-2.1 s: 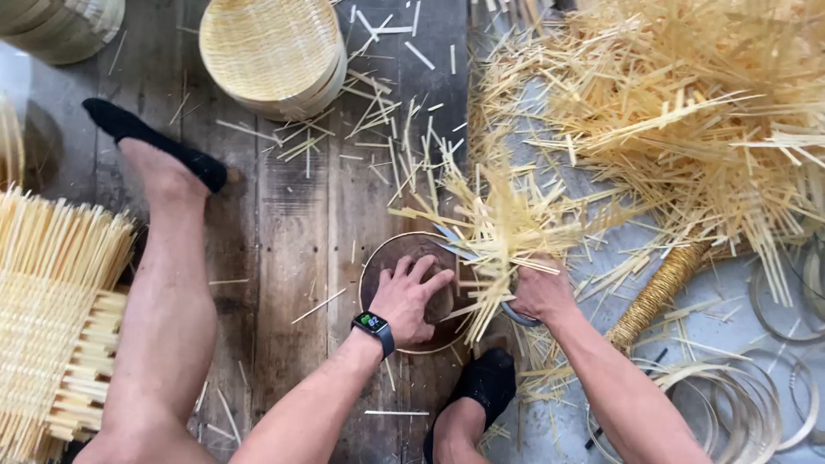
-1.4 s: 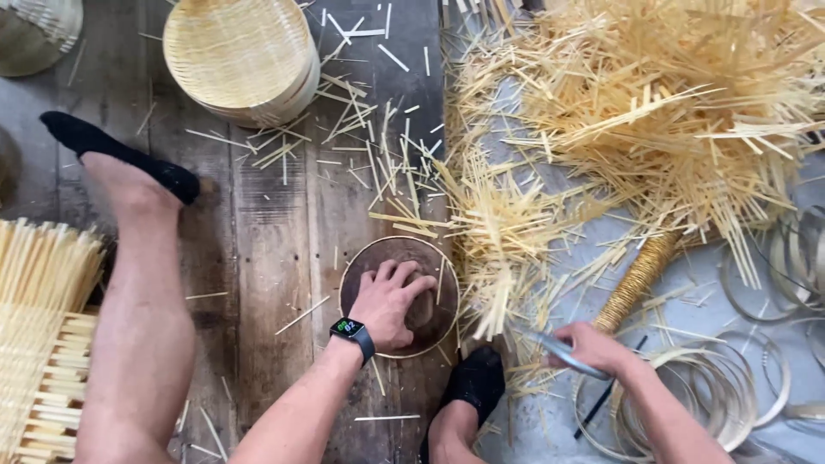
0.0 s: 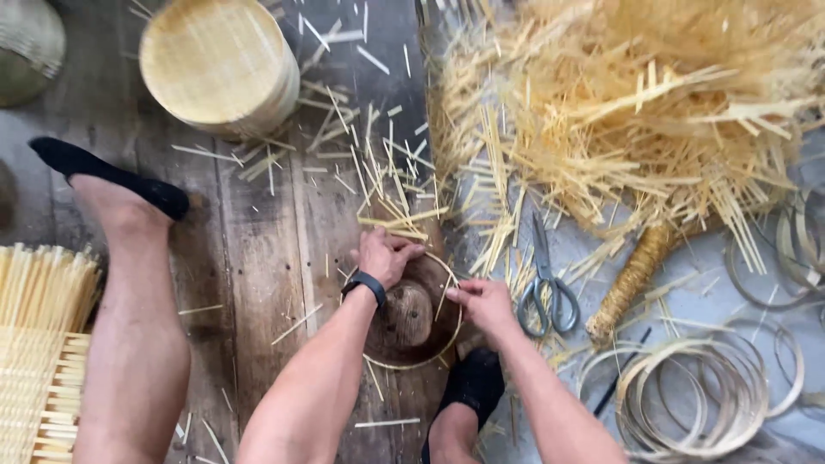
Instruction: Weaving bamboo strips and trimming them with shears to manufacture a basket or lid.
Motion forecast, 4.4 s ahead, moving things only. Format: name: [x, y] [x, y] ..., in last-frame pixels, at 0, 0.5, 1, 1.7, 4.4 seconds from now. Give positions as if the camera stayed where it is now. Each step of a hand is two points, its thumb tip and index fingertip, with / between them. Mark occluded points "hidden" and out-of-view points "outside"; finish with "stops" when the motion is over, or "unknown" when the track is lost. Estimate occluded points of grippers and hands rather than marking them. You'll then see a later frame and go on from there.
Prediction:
round dark wooden mold with knob: [406, 309] [402, 305] [401, 308] [402, 300] [425, 335]
round woven bamboo tray: [405, 309] [402, 308] [400, 310] [401, 303] [222, 42]
left hand: [419, 249]/[411, 247] [350, 294]/[343, 290] [344, 303]/[331, 296] [370, 345]/[367, 339] [354, 299]/[369, 312]
right hand: [450, 292]/[456, 289] [455, 304]/[453, 304] [486, 250]/[484, 251] [454, 307]/[454, 314] unknown

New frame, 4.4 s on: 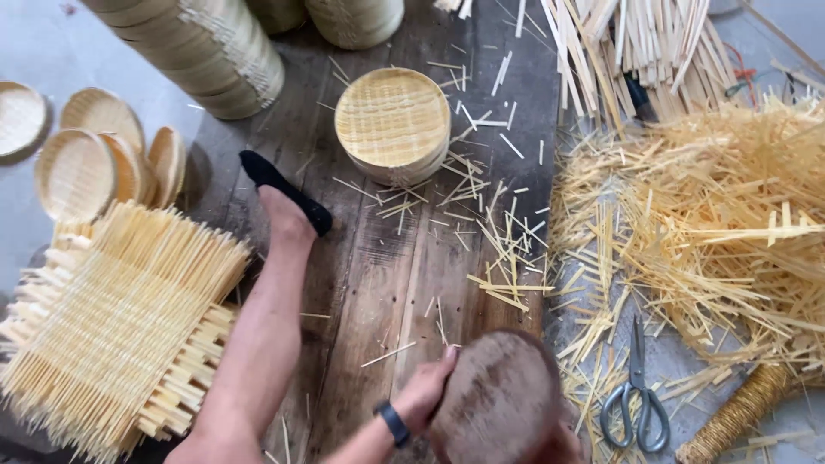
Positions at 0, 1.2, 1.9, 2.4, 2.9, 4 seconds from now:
round dark wooden mold with knob: [498, 400] [495, 324] hidden hidden hidden hidden
woven bamboo mat: hidden [79, 245] [488, 359] [496, 343] [499, 348] [510, 337]
left hand: [449, 341]/[455, 358] [209, 311]/[214, 310] [470, 403]/[452, 358] [455, 366]/[430, 328] [458, 370]/[435, 332] [476, 414]/[499, 364]

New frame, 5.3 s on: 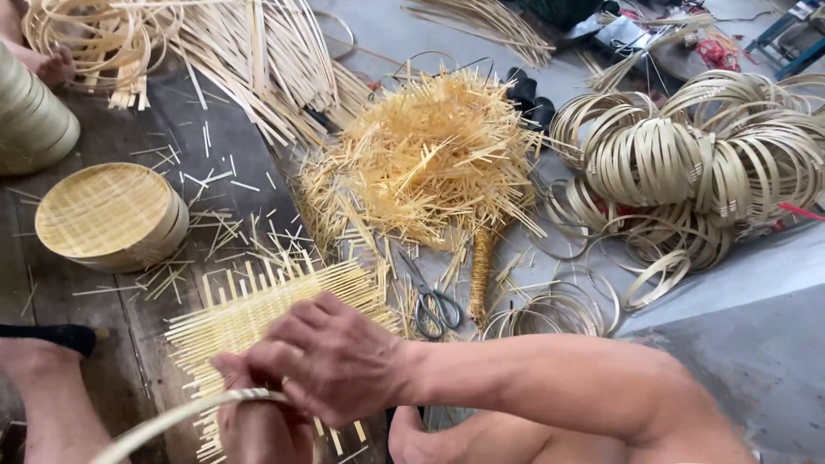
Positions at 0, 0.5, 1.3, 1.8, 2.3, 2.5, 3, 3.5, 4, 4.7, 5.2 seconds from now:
woven bamboo mat: [277, 329] [277, 329] [277, 329] [277, 329] [277, 329] [277, 329] [277, 329] [277, 329] [277, 329] [277, 329] [285, 346]
thin bamboo hoop: [193, 432] [358, 427] [334, 432] [287, 369] [293, 384] [282, 361] [299, 354] [311, 352] [310, 354] [309, 358] [313, 364]
left hand: [252, 430]/[290, 413] [246, 410]/[260, 388] [226, 386]/[255, 409] [195, 365]/[215, 386] [195, 374]/[200, 403] [182, 379]/[207, 389] [227, 382]/[224, 375] [253, 382]/[245, 374] [256, 388]/[248, 382] [247, 384]/[243, 388] [289, 327]/[286, 314]
right hand: [269, 390]/[260, 360] [276, 428]/[264, 413] [282, 373]/[278, 347] [313, 292]/[304, 305] [331, 308]/[330, 335] [345, 298]/[350, 328] [352, 325]/[353, 317] [356, 322]/[358, 317] [352, 319]/[355, 314] [353, 322]/[358, 320] [299, 450]/[282, 401]

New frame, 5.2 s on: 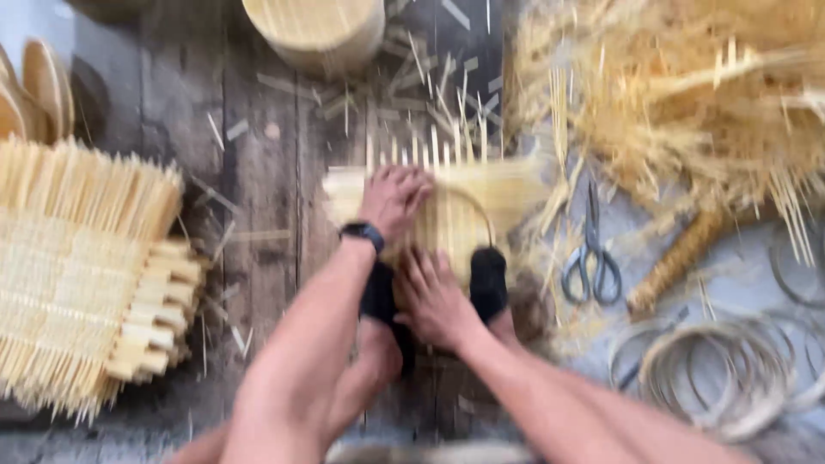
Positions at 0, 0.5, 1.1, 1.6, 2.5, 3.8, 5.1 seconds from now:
large metal shears: [592, 251] [592, 251] [592, 251] [592, 251] [574, 258] [535, 226] [522, 225]
round dark wooden mold with knob: hidden hidden hidden hidden [432, 194] [472, 215] [470, 247]
woven bamboo mat: [436, 232] [433, 226] [425, 246] [425, 230] [435, 203] [475, 230] [462, 258]
thin bamboo hoop: [436, 245] [433, 245] [424, 252] [423, 230] [433, 197] [472, 218] [470, 247]
left hand: [429, 196]/[431, 180] [419, 179]/[421, 177] [411, 179]/[404, 187] [439, 193]/[419, 175] [483, 270]/[492, 268] [482, 251]/[472, 193] [491, 241]/[435, 172]
right hand: [396, 318]/[396, 268] [419, 262]/[415, 232] [456, 183]/[449, 183] [739, 296]/[742, 295] [568, 292]/[574, 279] [546, 243]/[557, 244] [534, 243]/[548, 225]

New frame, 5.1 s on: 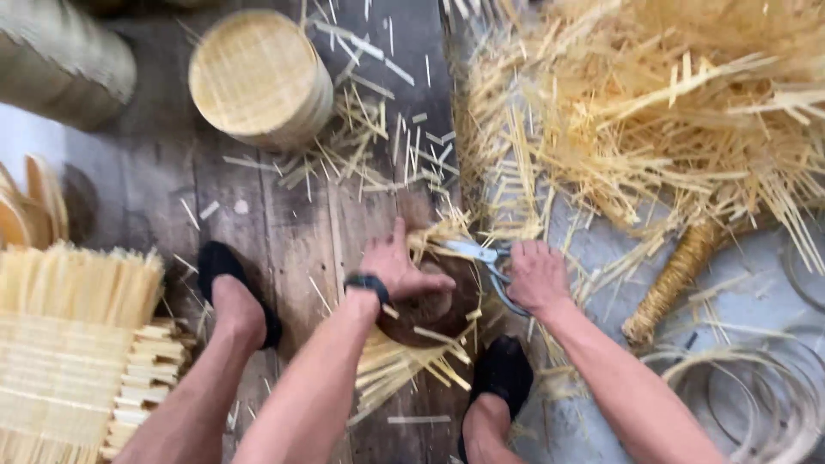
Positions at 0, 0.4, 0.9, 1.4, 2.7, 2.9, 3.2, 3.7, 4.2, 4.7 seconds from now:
large metal shears: [492, 260] [509, 282] [496, 259] [496, 266] [509, 242] [512, 259] [502, 258] [500, 262] [498, 265] [499, 271]
round dark wooden mold with knob: [427, 296] [412, 275] [418, 284] [418, 297] [428, 295] [419, 291] [421, 294] [422, 298] [416, 302] [412, 304]
woven bamboo mat: [419, 309] [402, 278] [408, 284] [413, 294] [428, 295] [419, 291] [421, 294] [422, 298] [416, 302] [412, 304]
thin bamboo hoop: [427, 296] [412, 275] [418, 284] [418, 297] [428, 295] [419, 291] [421, 294] [422, 298] [416, 302] [412, 304]
bunch of bamboo offcuts: hidden hidden hidden hidden [484, 256] [486, 252] [492, 254] [508, 256] [498, 258] [489, 258]
left hand: [450, 287]/[392, 219] [438, 297]/[381, 246] [434, 313]/[396, 249] [420, 331]/[417, 255] [441, 329]/[437, 262] [449, 319]/[418, 250] [444, 322]/[436, 263] [441, 325]/[434, 262] [425, 333]/[437, 280] [426, 346]/[445, 281]
right hand: [510, 276]/[522, 255] [512, 307]/[517, 300] [520, 274]/[529, 273] [523, 274]/[527, 261] [512, 265]/[525, 252] [531, 267]/[531, 260] [531, 260]/[530, 257] [524, 277]/[535, 246] [529, 271]/[520, 248] [522, 275]/[522, 267]

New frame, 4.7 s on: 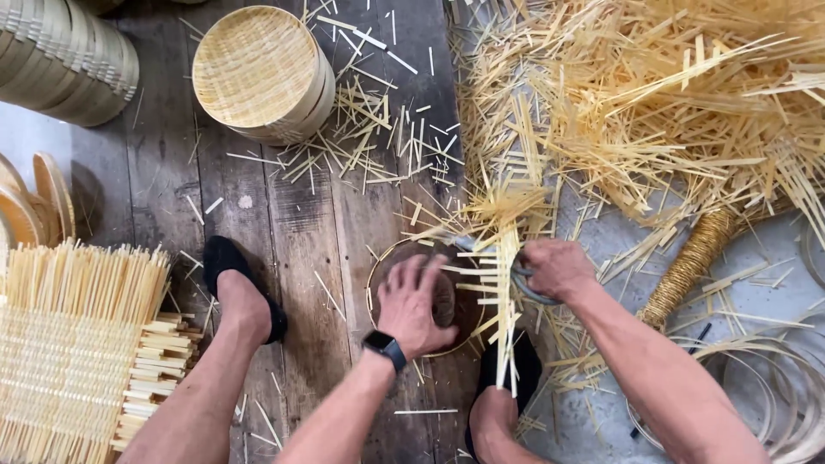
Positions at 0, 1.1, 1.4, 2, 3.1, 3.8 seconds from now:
large metal shears: [516, 266] [503, 267] [500, 263] [569, 243] stops
round dark wooden mold with knob: [427, 296] [434, 305] [434, 306] [433, 314] [429, 314] [432, 281]
woven bamboo mat: [427, 296] [434, 305] [434, 307] [433, 316] [429, 315] [432, 285]
thin bamboo hoop: [427, 296] [434, 305] [434, 307] [433, 316] [429, 315] [432, 285]
bunch of bamboo offcuts: [505, 251] [554, 185] [554, 185] hidden hidden hidden
left hand: [440, 339]/[461, 274] [452, 335]/[466, 312] [444, 340]/[461, 321] [438, 254]/[431, 233] [379, 297]/[369, 296] [403, 327]/[392, 309]
right hand: [539, 270]/[539, 262] [522, 290]/[534, 259] [520, 284]/[528, 257] [535, 289]/[544, 275] [481, 306]/[488, 298] [483, 306]/[484, 311]

